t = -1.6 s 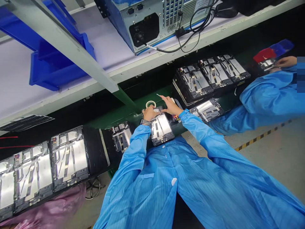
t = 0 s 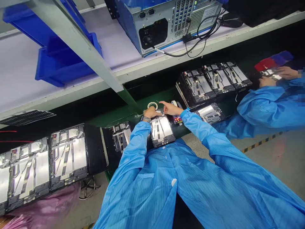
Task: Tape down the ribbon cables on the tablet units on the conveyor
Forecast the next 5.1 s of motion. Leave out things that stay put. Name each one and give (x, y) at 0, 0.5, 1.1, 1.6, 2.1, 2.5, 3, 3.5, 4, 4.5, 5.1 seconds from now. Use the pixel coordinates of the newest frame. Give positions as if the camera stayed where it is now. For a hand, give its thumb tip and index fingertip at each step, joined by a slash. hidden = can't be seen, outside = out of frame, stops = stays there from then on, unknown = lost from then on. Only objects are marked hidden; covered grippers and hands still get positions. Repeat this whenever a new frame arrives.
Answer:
thin metal tweezers: (160, 102) (159, 103) (167, 106) (151, 111) (143, 110) (142, 110) (150, 112) (152, 121) (152, 121) (154, 122) (152, 116)
left hand: (162, 115)/(156, 111) (163, 115)/(156, 111) (163, 115)/(156, 112) (143, 115)/(142, 113) (148, 121)/(145, 118) (148, 120)/(145, 118) (149, 119)/(145, 118) (148, 120)/(143, 115) (148, 120)/(149, 117) stops
right hand: (164, 114)/(159, 103) (163, 115)/(158, 102) (163, 116)/(167, 105) (154, 122)/(151, 111) (152, 117)/(143, 110) (150, 117)/(142, 110) (152, 116)/(146, 109) (153, 123)/(150, 119) (153, 119)/(150, 119) (155, 124)/(152, 123) (151, 119)/(150, 120)

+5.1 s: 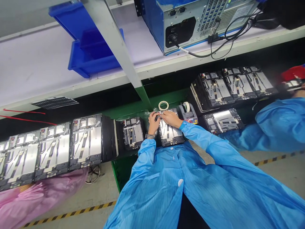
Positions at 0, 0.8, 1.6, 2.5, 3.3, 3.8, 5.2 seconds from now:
open tablet unit with silver panel: (170, 128) (170, 128) (170, 127) (138, 132) (131, 129) (130, 129) (130, 132)
thin metal tweezers: (163, 114) (162, 115) (183, 123) hidden (193, 131) (192, 128) (176, 101)
left hand: (159, 118)/(160, 115) (159, 118)/(161, 115) (161, 116)/(159, 111) (129, 140)/(126, 133) (144, 118)/(139, 114) (143, 117)/(140, 114) (174, 116)/(169, 111)
right hand: (163, 118)/(161, 118) (163, 119)/(161, 120) (181, 124)/(180, 120) (148, 134)/(147, 125) (191, 129)/(191, 131) (190, 126)/(192, 128) (176, 114)/(175, 101)

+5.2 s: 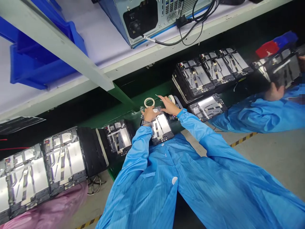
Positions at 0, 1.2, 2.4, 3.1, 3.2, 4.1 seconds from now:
thin metal tweezers: (159, 97) (160, 93) (156, 101) (166, 98) (167, 99) (142, 110)
left hand: (160, 112)/(155, 108) (160, 112)/(156, 108) (161, 112)/(156, 108) (161, 113)/(156, 109) (161, 113)/(156, 109) (146, 119)/(144, 117)
right hand: (162, 110)/(158, 96) (163, 106)/(160, 93) (160, 113)/(154, 101) (163, 107)/(166, 97) (164, 107)/(166, 98) (148, 116)/(139, 112)

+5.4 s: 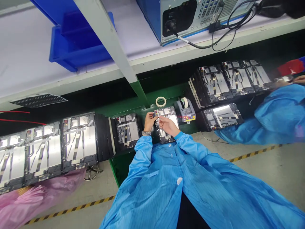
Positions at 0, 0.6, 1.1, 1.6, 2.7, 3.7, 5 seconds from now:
open tablet unit with silver panel: (167, 125) (167, 125) (167, 125) (167, 125) (167, 125) (157, 122) hidden
thin metal tweezers: (161, 118) (160, 117) (161, 117) (161, 117) (161, 115) hidden (190, 125)
left hand: (157, 116)/(153, 114) (157, 117)/(154, 112) (157, 117)/(157, 112) (157, 117)/(158, 114) (157, 115)/(158, 114) (152, 130)/(145, 125) (148, 144)/(149, 144)
right hand: (161, 121)/(159, 117) (160, 116)/(159, 116) (161, 116)/(160, 116) (162, 115)/(160, 115) (165, 118)/(158, 115) (166, 131)/(165, 122) (188, 122)/(189, 123)

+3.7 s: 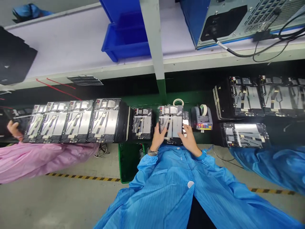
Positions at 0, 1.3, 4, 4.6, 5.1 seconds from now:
thin metal tweezers: hidden (203, 134) hidden (193, 125) (194, 125)
left hand: (164, 128)/(159, 121) (157, 141)/(157, 140) unknown
right hand: (178, 132)/(179, 123) (203, 130)/(203, 132) (185, 128)/(193, 124) (189, 126)/(194, 123) (194, 123)/(198, 121)

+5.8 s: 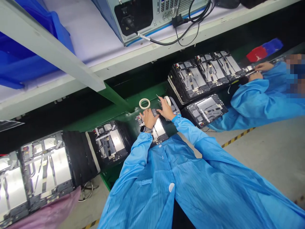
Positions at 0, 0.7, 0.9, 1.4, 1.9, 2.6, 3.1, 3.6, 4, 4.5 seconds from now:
thin metal tweezers: (159, 97) (155, 98) (152, 99) (152, 103) (152, 103) (160, 98) (159, 100) (141, 113) (139, 114) (137, 114)
left hand: (157, 115)/(151, 109) (154, 114)/(149, 110) (154, 114)/(149, 110) (154, 115)/(149, 111) (155, 114)/(148, 111) (154, 114)/(149, 111) (148, 113)/(144, 109) (139, 124)/(137, 121) stops
right hand: (158, 110)/(158, 97) (156, 113)/(154, 98) (156, 113)/(152, 98) (157, 114)/(151, 103) (154, 115)/(150, 103) (155, 110)/(159, 98) (155, 113)/(159, 100) (144, 121)/(139, 112) (144, 121)/(138, 114) (142, 119)/(134, 115)

